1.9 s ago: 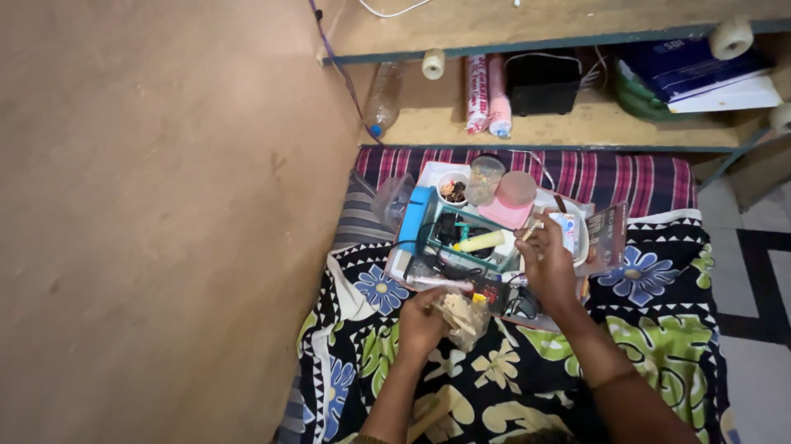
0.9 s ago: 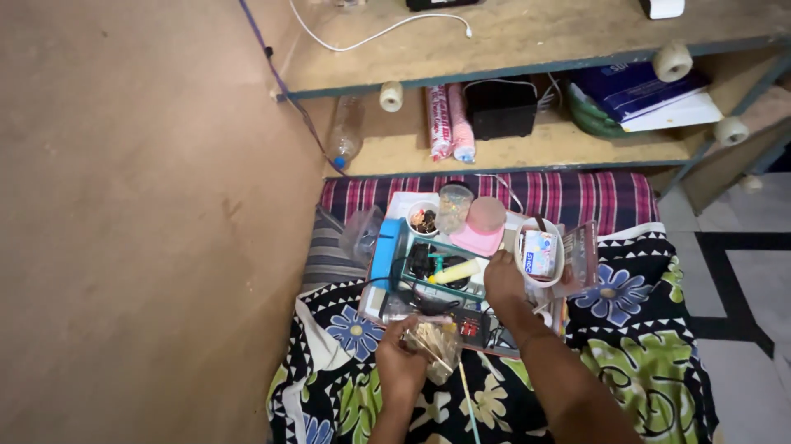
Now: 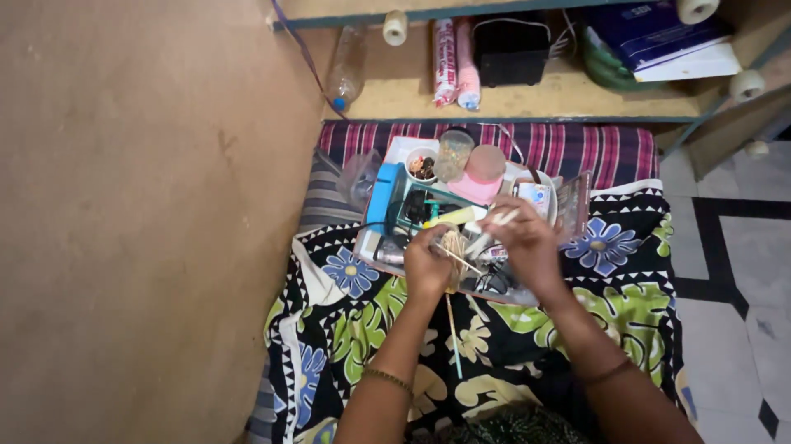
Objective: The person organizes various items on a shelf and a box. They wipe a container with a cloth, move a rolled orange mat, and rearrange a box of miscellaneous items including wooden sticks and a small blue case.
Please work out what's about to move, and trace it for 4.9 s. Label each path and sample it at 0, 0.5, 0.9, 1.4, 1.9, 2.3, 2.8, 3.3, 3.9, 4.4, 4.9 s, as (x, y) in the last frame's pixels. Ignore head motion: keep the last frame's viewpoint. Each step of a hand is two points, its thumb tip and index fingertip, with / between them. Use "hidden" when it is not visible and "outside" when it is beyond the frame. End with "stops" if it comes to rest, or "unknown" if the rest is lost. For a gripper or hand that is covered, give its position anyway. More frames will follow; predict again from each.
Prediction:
clear plastic bag of wooden sticks: (452, 254) (447, 262) (451, 263) (450, 269) (448, 270) (447, 270) (443, 268) (443, 267) (441, 271) (437, 277) (442, 287)
left hand: (453, 258)/(447, 229) (433, 265)/(430, 235) (428, 274)/(431, 240) (429, 279)/(432, 245) (430, 284)/(433, 247) (429, 281)/(434, 246) (436, 271)/(434, 235) (428, 277)/(430, 241) (423, 281)/(423, 242) (424, 278)/(422, 242) (420, 277)/(423, 249)
right hand: (491, 227)/(492, 206) (502, 229)/(499, 219) (497, 226)/(510, 195) (495, 237)/(496, 226) (488, 243)/(492, 218) (486, 239)/(493, 226) (462, 232)/(450, 226) (495, 256)/(493, 257) (497, 238)/(503, 239) (452, 264)/(436, 256) (454, 280)/(441, 269)

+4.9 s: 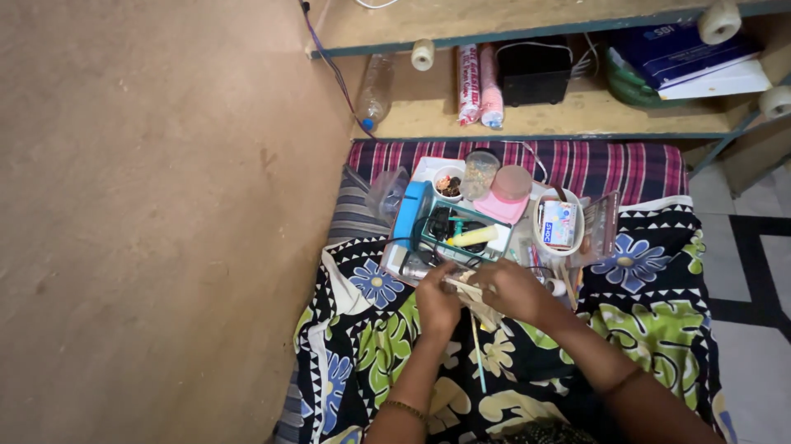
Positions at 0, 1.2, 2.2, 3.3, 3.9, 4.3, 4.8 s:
clear plastic bag of wooden sticks: (477, 301) (484, 295) (426, 294) (396, 326) stops
black charger with cord: hidden hidden (545, 244) (410, 216) (379, 268) (376, 256) (403, 274)
left hand: (452, 291)/(455, 264) (459, 284)/(471, 265) (406, 301)/(410, 269) (387, 250)/(370, 225) (385, 276)/(365, 260) (371, 255)/(365, 253) (407, 275)/(411, 286)
right hand: (486, 294)/(473, 284) (503, 276)/(482, 269) (537, 262)/(534, 235) (427, 228)/(413, 193) (412, 267)/(397, 244) (415, 265)/(411, 251) (421, 252)/(438, 264)

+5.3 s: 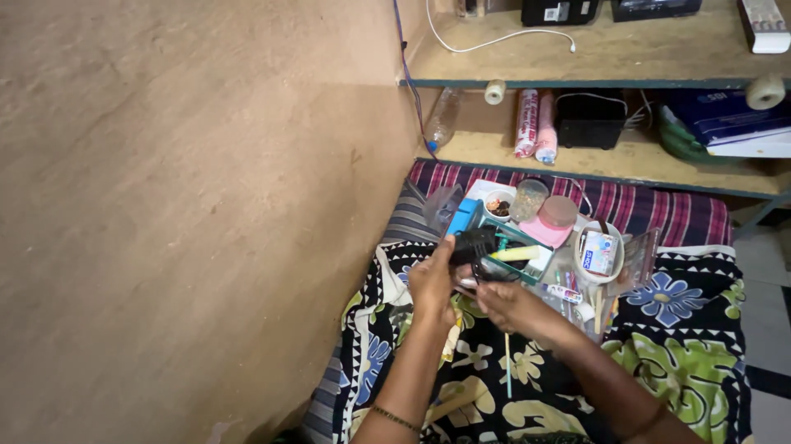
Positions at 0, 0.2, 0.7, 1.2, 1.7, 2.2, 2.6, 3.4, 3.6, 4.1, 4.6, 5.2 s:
black charger with cord: (473, 245) (492, 290) (488, 252) (514, 319) (587, 242) (539, 257) (536, 260) (542, 255) (545, 255) (522, 250) stops
pale yellow bottle with yellow cap: (514, 254) (514, 254) (514, 254) (514, 254) (555, 250) (502, 222) (520, 235) (575, 231) (568, 239) (554, 237) (542, 247) (542, 247)
black cable: (476, 266) (476, 266) (476, 266) (476, 266) (476, 266) (476, 266) (476, 266) (476, 266) (476, 266) (476, 266) (488, 278) (396, 225)
left hand: (449, 240)/(459, 252) (478, 268)/(477, 286) (469, 249)/(479, 264) (522, 329)/(519, 301) (548, 275)/(553, 250) (495, 237)/(481, 230) (504, 253)/(493, 250) (539, 272)/(517, 251) (530, 277)/(513, 240) (474, 288)/(476, 274) (488, 300)/(463, 257) (441, 228)/(447, 223)
right hand: (479, 289)/(482, 301) (495, 273)/(497, 286) (493, 289)/(493, 292) (516, 296)/(502, 294) (602, 235)/(594, 236) (547, 246)/(550, 242) (551, 234)/(549, 225) (557, 250)/(560, 235) (556, 256)/(559, 240) (565, 261)/(556, 233) (506, 274)/(494, 269) (488, 288)/(487, 296)

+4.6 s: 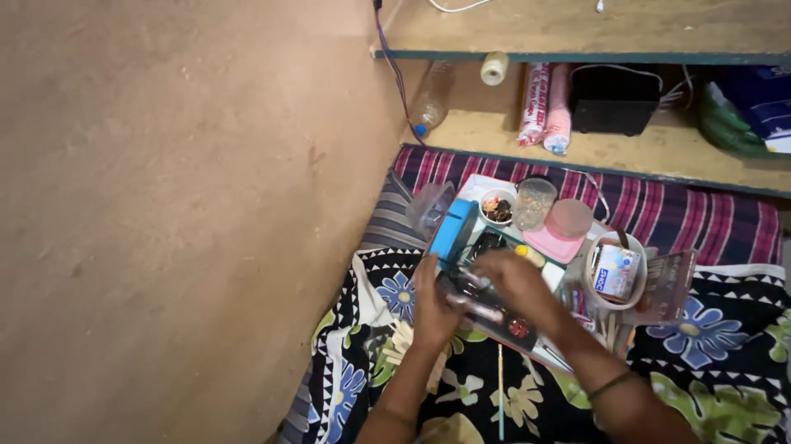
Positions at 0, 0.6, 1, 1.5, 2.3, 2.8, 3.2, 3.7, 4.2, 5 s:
black cable: (465, 282) (347, 234) (465, 316) (437, 325) (484, 354) (474, 326) (487, 324) (499, 333) (573, 323) (625, 313)
left hand: (466, 306)/(437, 258) (410, 226)/(418, 220) (455, 321)/(458, 319) (460, 303)/(460, 292) (455, 310)/(452, 303) (432, 298)/(428, 296) (462, 303)/(452, 285) (465, 319)/(467, 290) (452, 309)/(460, 292) (413, 272)/(422, 246)
right hand: (485, 278)/(472, 271) (463, 296)/(463, 303) (473, 267)/(467, 268) (460, 278)/(460, 259) (487, 274)/(481, 278) (499, 307)/(494, 304) (483, 289)/(474, 281) (497, 290)/(481, 289) (569, 272)/(558, 290) (645, 345)/(646, 300)

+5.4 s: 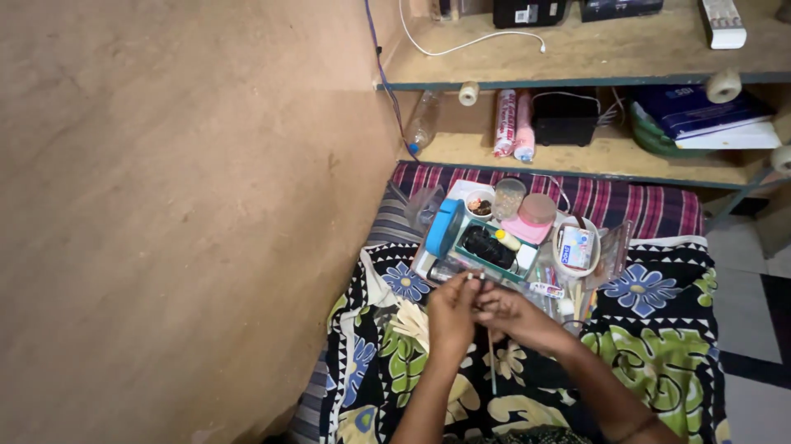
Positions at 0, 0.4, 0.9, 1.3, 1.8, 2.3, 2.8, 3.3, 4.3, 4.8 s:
black cable: (480, 284) (496, 281) (472, 278) (461, 268) (483, 278) (478, 276) (503, 281) (495, 279) (510, 219) (507, 229)
left hand: (477, 281)/(482, 271) (491, 290)/(489, 277) (459, 275)/(457, 264) (458, 262)/(455, 251) (477, 283)/(479, 270) (482, 282)/(484, 268) (492, 298)/(497, 288) (482, 279)/(491, 272) (433, 270)/(430, 253) (449, 349)/(389, 351)
right hand: (479, 320)/(474, 311) (505, 271)/(502, 269) (500, 286)/(498, 287) (474, 296)/(475, 302) (484, 268)/(478, 277) (495, 258)/(487, 258) (517, 245)/(511, 253) (517, 278)/(515, 280) (493, 225)/(502, 213) (491, 259)/(492, 240)

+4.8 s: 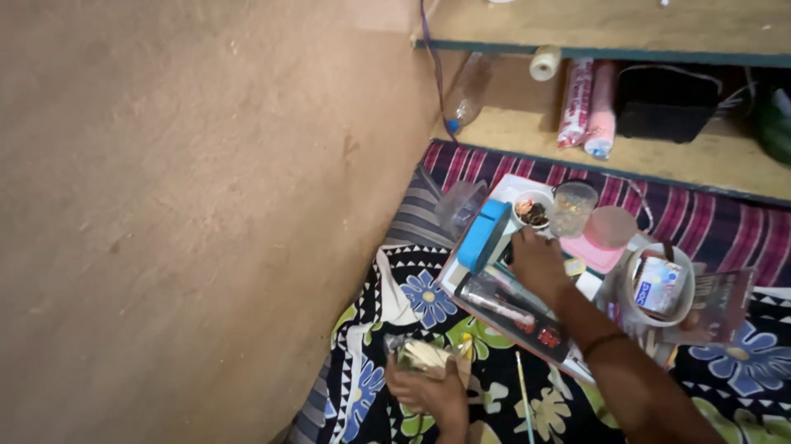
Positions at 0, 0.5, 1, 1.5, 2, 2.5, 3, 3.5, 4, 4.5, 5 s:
clear plastic bag of wooden sticks: (429, 359) (457, 365) (664, 391) (701, 440) (703, 430) outside outside outside (712, 281) (602, 299) (594, 302)
small white printed tube: (599, 316) (599, 316) (599, 316) (599, 316) (599, 316) (599, 316) (599, 316) (599, 316) (599, 316) (630, 282) (585, 273)
left hand: (453, 361)/(385, 357) (449, 346)/(428, 328) (507, 327)/(480, 285) (537, 348)/(550, 351) (566, 362)/(576, 352) (595, 323)/(596, 302) (673, 294)/(658, 282) (697, 275)/(671, 248) (538, 284)/(522, 274) (505, 304)/(490, 297) (504, 309)/(483, 303)
right hand: (510, 263)/(513, 241) (490, 316)/(489, 269) (520, 326)/(520, 293) (594, 350)/(586, 343) (579, 352)/(571, 337) (752, 272)/(746, 271) outside (724, 272)/(715, 263) (628, 309)/(619, 290) (619, 291)/(638, 271) (630, 295)/(616, 273)

